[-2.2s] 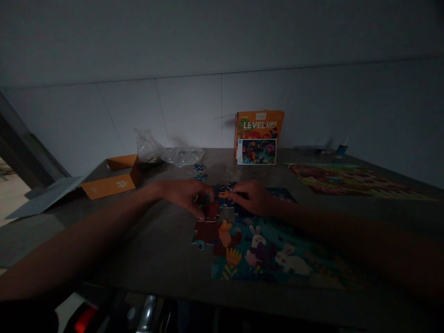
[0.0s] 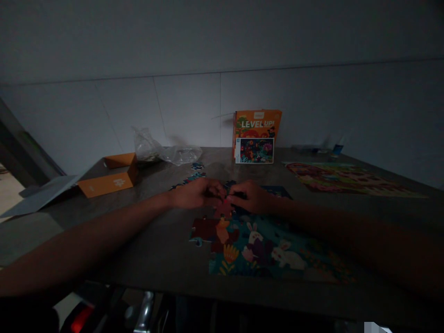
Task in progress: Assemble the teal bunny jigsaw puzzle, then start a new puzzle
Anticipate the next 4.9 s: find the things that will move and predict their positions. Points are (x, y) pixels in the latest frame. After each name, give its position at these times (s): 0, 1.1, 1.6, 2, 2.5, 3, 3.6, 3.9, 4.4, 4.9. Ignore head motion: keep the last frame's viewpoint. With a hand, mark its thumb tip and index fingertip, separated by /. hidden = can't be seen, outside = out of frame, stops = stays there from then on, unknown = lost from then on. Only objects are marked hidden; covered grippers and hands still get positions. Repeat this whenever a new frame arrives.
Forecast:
red-brown puzzle piece: (223, 207) (211, 197) (221, 209) (222, 207) (222, 210) (224, 212) (205, 202) (205, 203) (208, 202) (211, 196)
left hand: (222, 205)/(223, 199) (218, 200)/(220, 198) (219, 222)/(224, 208) (221, 209)/(220, 197) (218, 220)/(221, 207) (223, 232)/(221, 214) (207, 197)/(216, 195) (209, 198)/(216, 196) (212, 196)/(218, 196) (203, 196)/(218, 189)
right hand: (228, 199)/(233, 205) (231, 193)/(227, 195) (228, 203)/(235, 207) (228, 194)/(239, 202) (227, 203)/(233, 206) (228, 200)/(234, 204) (229, 193)/(239, 201) stops

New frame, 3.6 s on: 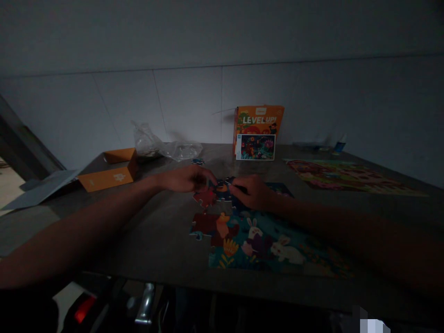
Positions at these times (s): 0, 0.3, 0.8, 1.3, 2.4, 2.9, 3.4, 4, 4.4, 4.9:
left hand: (207, 192)/(216, 190) (210, 194)/(216, 192) (212, 191)/(218, 192) (204, 191)/(218, 185) (189, 194)/(195, 192) (203, 204)/(207, 201) (204, 209)/(209, 198) (204, 209)/(205, 200) (205, 209)/(205, 201) (206, 206)/(205, 201)

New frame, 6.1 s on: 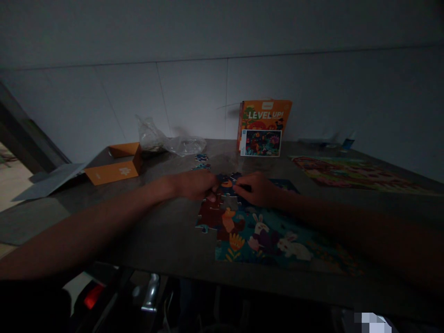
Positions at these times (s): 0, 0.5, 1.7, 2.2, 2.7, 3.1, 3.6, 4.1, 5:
left hand: (211, 198)/(210, 200) (211, 203)/(210, 206) (215, 194)/(209, 190) (206, 206)/(208, 193) unknown

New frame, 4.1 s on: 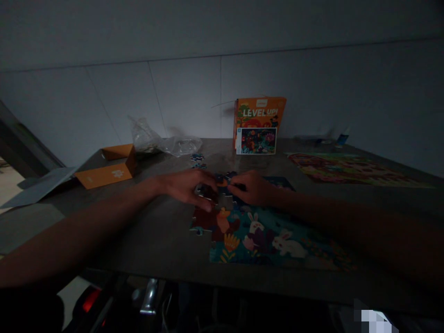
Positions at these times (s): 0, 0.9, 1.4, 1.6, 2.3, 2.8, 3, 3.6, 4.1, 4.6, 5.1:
pink and dark patterned puzzle piece: (180, 186) (180, 186) (180, 186) (180, 186) (180, 186) (180, 191) (183, 192) (201, 176) (216, 185) (223, 186) (228, 186)
left hand: (212, 211)/(218, 201) (215, 186)/(231, 184) (214, 183)/(222, 176) (217, 186)/(220, 179) (199, 180)/(180, 183) (193, 193)/(168, 190) (190, 198)/(168, 190) (202, 170)/(205, 168) (218, 191)/(219, 190) (222, 185)/(225, 183) (226, 188)/(225, 181)
right hand: (229, 188)/(237, 195) (233, 191)/(235, 192) (229, 183)/(229, 180) (228, 186)/(225, 175) (234, 180)/(234, 181) (233, 183)/(233, 182) (233, 183)/(233, 182) (234, 186)/(231, 184) (232, 186)/(226, 181) (234, 182)/(231, 178) (238, 170)/(234, 174)

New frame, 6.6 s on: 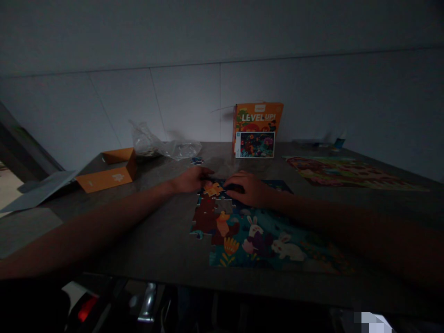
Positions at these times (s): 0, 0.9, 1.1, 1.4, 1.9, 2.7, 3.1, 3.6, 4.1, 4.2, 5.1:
orange-yellow puzzle piece: (213, 190) (213, 189) (215, 190) (217, 191) (223, 183) (233, 173) (229, 179) (227, 193) (229, 194) (228, 194) (233, 196)
left hand: (211, 183)/(216, 177) (215, 190)/(214, 189) (213, 191)/(215, 187) (214, 189)/(217, 189) (219, 186)/(222, 188) (225, 202)/(236, 196) (225, 196)/(223, 188) (225, 192)/(230, 183) (225, 200)/(232, 187) (226, 201)/(232, 189) (226, 193)/(228, 189)
right hand: (227, 193)/(223, 189) (227, 193)/(223, 189) (228, 188)/(225, 189) (224, 198)/(225, 190) (227, 186)/(230, 185) (238, 168)/(239, 176) (235, 175)/(231, 174) (229, 185)/(230, 185) (231, 188)/(237, 192) (231, 188)/(237, 192) (229, 185)/(236, 190)

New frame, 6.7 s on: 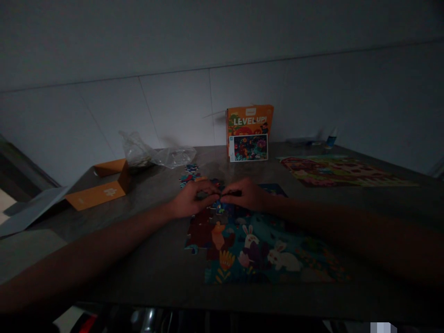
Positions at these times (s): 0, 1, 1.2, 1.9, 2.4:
blue patterned puzzle piece: (219, 202) (215, 189) (229, 177) (231, 183) (234, 182)
left hand: (218, 196)/(219, 197) (204, 176)/(201, 185) (192, 173)/(189, 172) (188, 184)/(189, 178) (195, 178)/(195, 172)
right hand: (221, 200)/(219, 200) (222, 191)/(223, 195) (232, 177)/(231, 181) (233, 183)/(233, 184) (232, 184)/(229, 181)

